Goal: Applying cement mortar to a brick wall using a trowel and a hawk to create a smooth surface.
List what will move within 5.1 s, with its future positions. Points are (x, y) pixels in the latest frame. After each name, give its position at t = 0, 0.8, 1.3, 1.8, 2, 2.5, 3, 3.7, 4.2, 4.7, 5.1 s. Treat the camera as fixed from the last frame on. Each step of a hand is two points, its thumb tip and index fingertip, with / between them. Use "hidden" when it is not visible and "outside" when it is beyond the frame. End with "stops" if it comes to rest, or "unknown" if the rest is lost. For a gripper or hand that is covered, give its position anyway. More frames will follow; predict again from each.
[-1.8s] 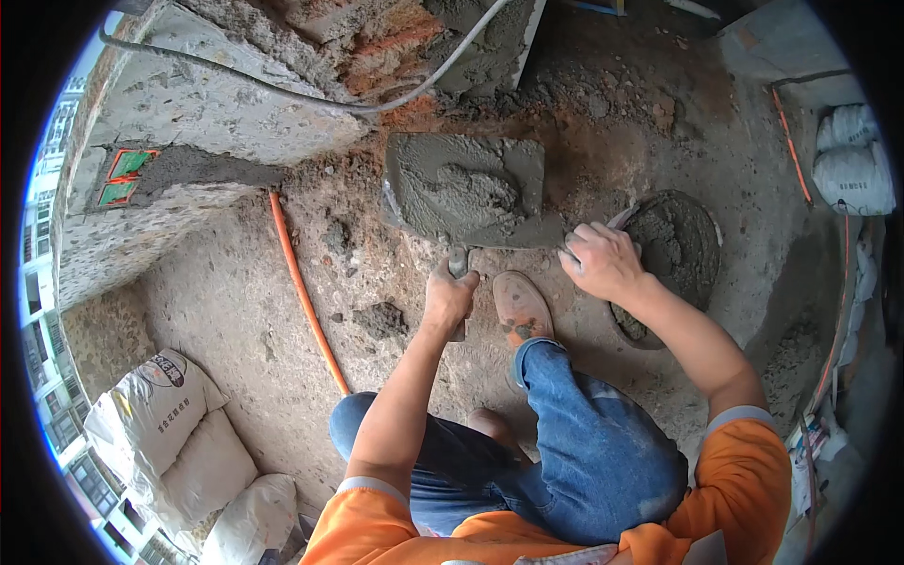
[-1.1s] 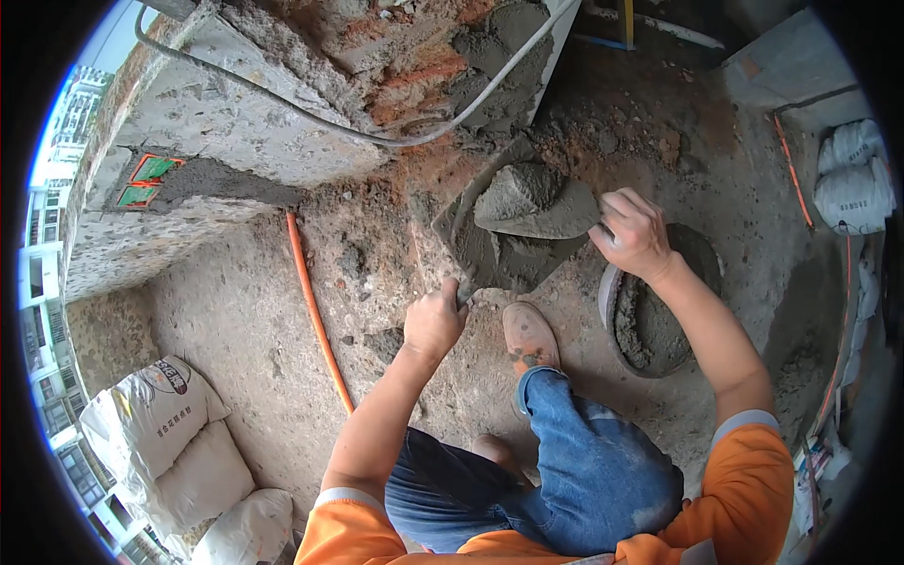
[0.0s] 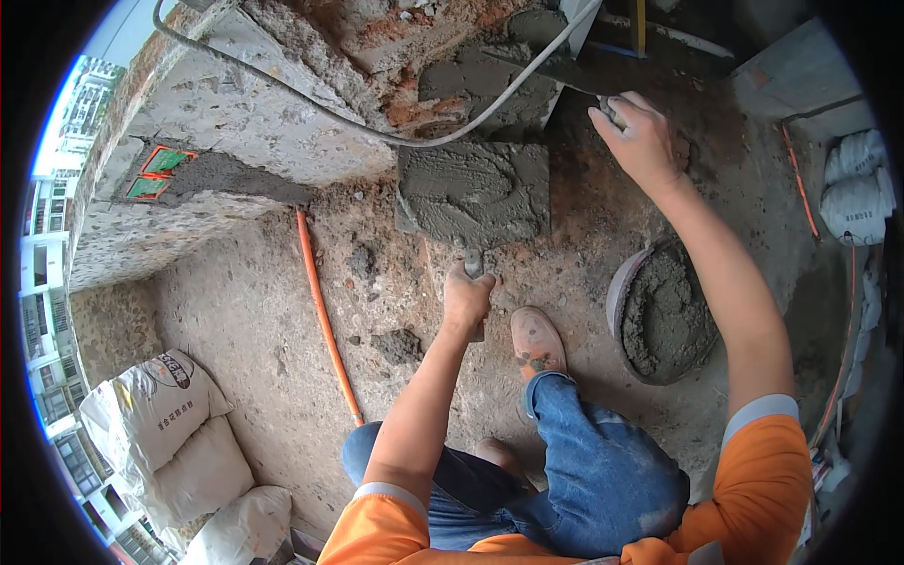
pointed steel trowel with wooden handle: (558, 72) (541, 154) (566, 221) (497, 265) (494, 219) (527, 211) (531, 214) (488, 121) (550, 103) (619, 233) (708, 288)
rectangular mortar hawk with handle: (472, 195) (495, 202) (509, 215) (509, 217) (492, 218) (505, 223) (522, 225) (489, 234) (492, 235) (482, 237) (513, 237)
left hand: (489, 277)/(480, 275) (513, 278)/(503, 273) (503, 309)/(497, 301) (513, 303)/(496, 293) (501, 303)/(483, 294) (499, 306)/(485, 294) (495, 315)/(485, 299) (490, 316)/(478, 306) (496, 316)/(485, 304) (480, 323)/(472, 308) (518, 316)/(506, 314)
right hand: (594, 114)/(603, 105) (575, 191)/(584, 186) (605, 242)/(613, 240) (529, 287)/(540, 284) (530, 263)/(540, 258) (550, 260)/(560, 259) (566, 258)/(577, 257) (538, 144)/(546, 134) (582, 146)/(590, 133) (645, 282)/(651, 277) (712, 328)/(719, 335)

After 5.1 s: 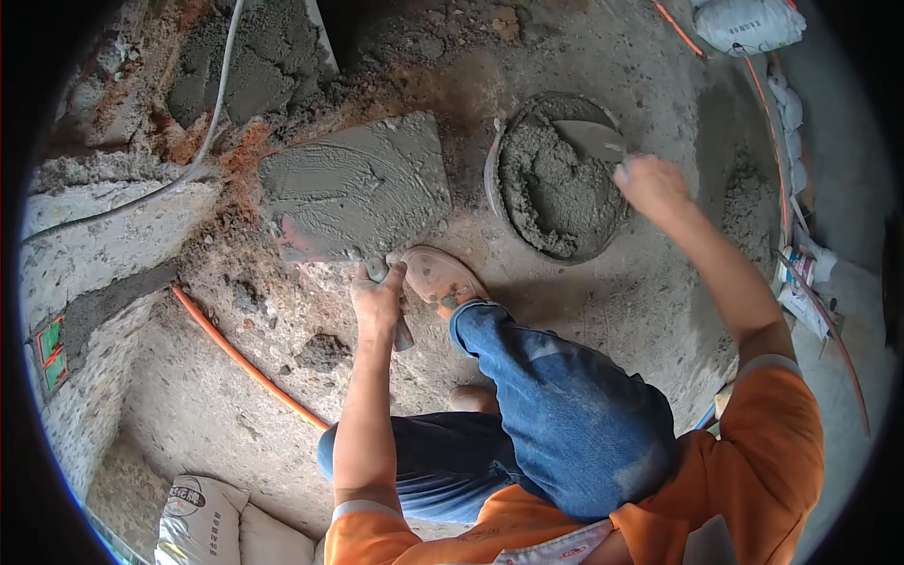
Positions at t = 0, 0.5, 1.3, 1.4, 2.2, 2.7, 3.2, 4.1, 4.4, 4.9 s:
pointed steel trowel with wooden handle: (595, 140) (554, 186) (536, 186) (545, 152) (402, 211) (401, 170) (462, 151) (456, 84) (366, 86) outside
rectangular mortar hawk with handle: (356, 192) (367, 187) (470, 172) (447, 174) (388, 194) (396, 192) (378, 170) (312, 213) stops
grey cable: (188, 174) (188, 174) (188, 174) (188, 174) (188, 174) (188, 174) (188, 174) (184, 189) (196, 269) (189, 291)
left hand: (402, 266)/(391, 271) (410, 262)/(398, 269) (459, 262)/(441, 258) (454, 259)/(437, 259) (429, 273)/(406, 268) (430, 271)/(412, 270) (395, 265)/(374, 264) (192, 195)/(194, 168) (193, 275)/(195, 238) (192, 304)/(192, 267)
right hand: (619, 180)/(630, 183) (553, 202)/(557, 217) (535, 247)/(542, 246) (537, 244)/(546, 229) (457, 226)/(462, 205) (459, 203)/(466, 186) (522, 149)/(530, 132) (516, 84)/(516, 66) (422, 81)/(420, 64) (308, 2)/(315, 8)

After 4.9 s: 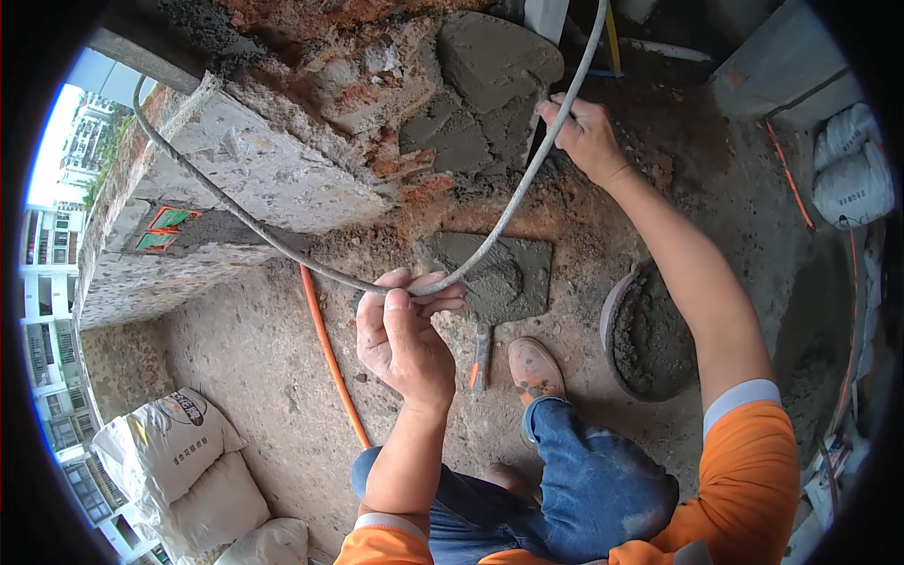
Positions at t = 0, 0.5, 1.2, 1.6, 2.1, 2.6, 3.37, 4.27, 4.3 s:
pointed steel trowel with wooden handle: (511, 64) (504, 122) (574, 111) (509, 143) (601, 127) (561, 279) (598, 262) (618, 216) (615, 214)
rectangular mortar hawk with handle: (493, 278) (493, 278) (493, 278) (491, 277) (502, 262) (510, 240) (528, 302) (487, 289) (487, 289)
grey cable: (403, 292) (403, 232) (401, 204) (401, 204) (401, 204) (401, 204) (401, 204) (401, 228) (402, 239)
left hand: (390, 299)/(398, 272) (398, 234)/(406, 219) (443, 278)/(433, 266) (495, 367)/(472, 357) (506, 335)/(491, 327) (507, 335)/(494, 320) (496, 371)/(484, 355) (400, 227)/(395, 197) (406, 241)/(400, 209)
right hand: (544, 111)/(542, 113) (542, 162)/(549, 160) (573, 166)/(568, 183) (547, 179)/(555, 172) (612, 179)/(623, 175) (597, 298)/(609, 296) (648, 268)/(651, 249) (664, 241)/(666, 220) (661, 239)/(663, 219)

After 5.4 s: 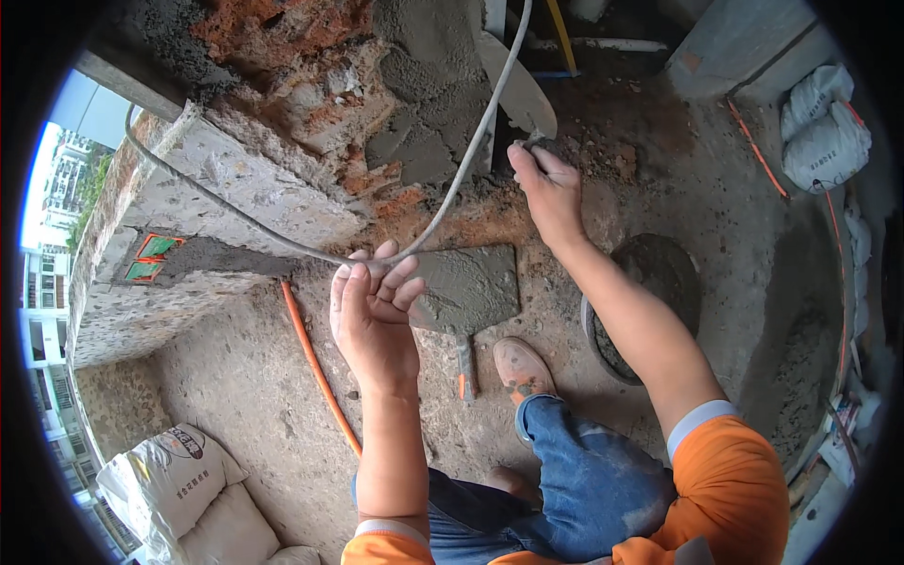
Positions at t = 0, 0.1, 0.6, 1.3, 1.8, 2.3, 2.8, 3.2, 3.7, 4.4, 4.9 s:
pointed steel trowel with wooden handle: (521, 95) (523, 141) (600, 301) (633, 340) (621, 307) (612, 291) (572, 259) (559, 284) (599, 247) outside (479, 43)
rectangular mortar hawk with handle: (462, 290) (462, 290) (462, 290) (466, 281) (513, 301) (579, 280) (510, 256) (545, 287) (534, 242) (436, 305) (363, 352)
grey cable: (374, 263) (362, 242) (358, 207) stops
left hand: (352, 270)/(360, 255) (352, 248)/(361, 234) (448, 350)/(429, 349) (464, 343)/(462, 347) (480, 380)/(466, 382) (543, 354)/(528, 347) (520, 328)/(505, 328) (541, 359)/(525, 350) (517, 333)/(498, 326) (479, 377)/(466, 383) (451, 392)/(438, 396)
right hand: (514, 152)/(513, 163) (517, 202)/(523, 211) (620, 341)/(627, 342) (631, 356)/(636, 371) (622, 341)/(615, 354) (592, 364)/(606, 346) (587, 345)/(593, 330) (594, 324)/(598, 309) (654, 278)/(665, 263) (497, 21)/(494, 43) (539, 88)/(556, 80)

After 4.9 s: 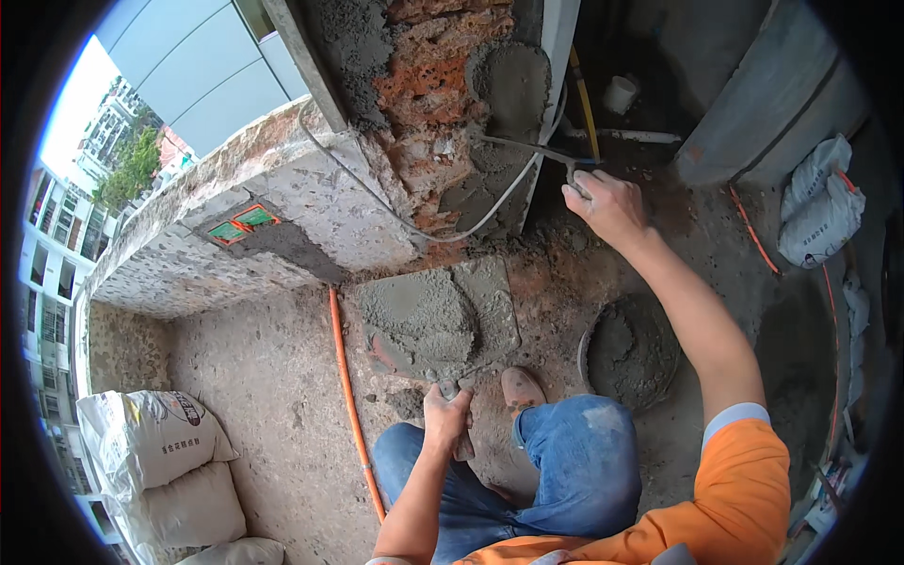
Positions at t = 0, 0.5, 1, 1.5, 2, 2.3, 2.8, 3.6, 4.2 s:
pointed steel trowel with wooden handle: (534, 148) (502, 78) (531, 14) (481, 256) (515, 217) (503, 106) (571, 39) (559, 153) (526, 94)
rectangular mortar hawk with handle: (436, 318) (441, 299) (446, 276) (434, 212) (458, 201) (452, 279) (431, 308) (465, 297) (467, 277)
right hand: (564, 182)/(575, 177) (553, 70)/(570, 59) (607, 66)/(624, 58) (551, 282)/(566, 263) (585, 253)/(599, 238) (560, 165)/(575, 156) (575, 91)/(571, 101) (576, 215)/(586, 212) (583, 107)/(598, 97)

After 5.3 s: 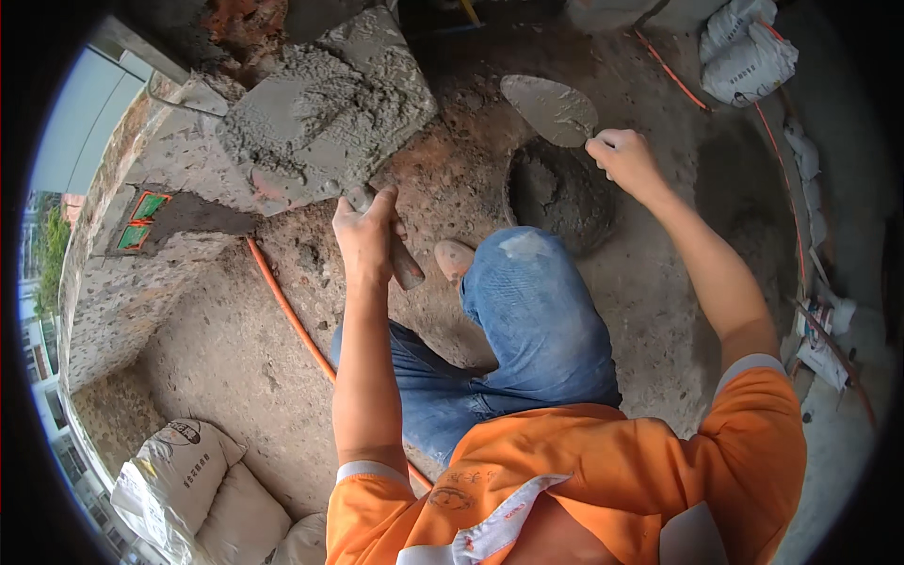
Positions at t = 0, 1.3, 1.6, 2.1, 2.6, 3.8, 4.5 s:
pointed steel trowel with wooden handle: (555, 113) (557, 187) (543, 149) (478, 118) (418, 68) outside outside
rectangular mortar hawk with handle: (326, 113) (464, 212) (487, 179) (422, 71) (366, 100) (311, 194) (313, 212)
left hand: (393, 190)/(380, 199) (452, 269)/(446, 266) (483, 238)/(470, 235) (461, 176)/(446, 182) (414, 188)/(401, 197) (376, 261)/(370, 275) (374, 274)/(367, 287)
right hand: (596, 145)/(601, 157) (573, 217)/(574, 230) (538, 212)/(550, 200) (541, 162)/(542, 134) (506, 111)/(514, 78) outside outside

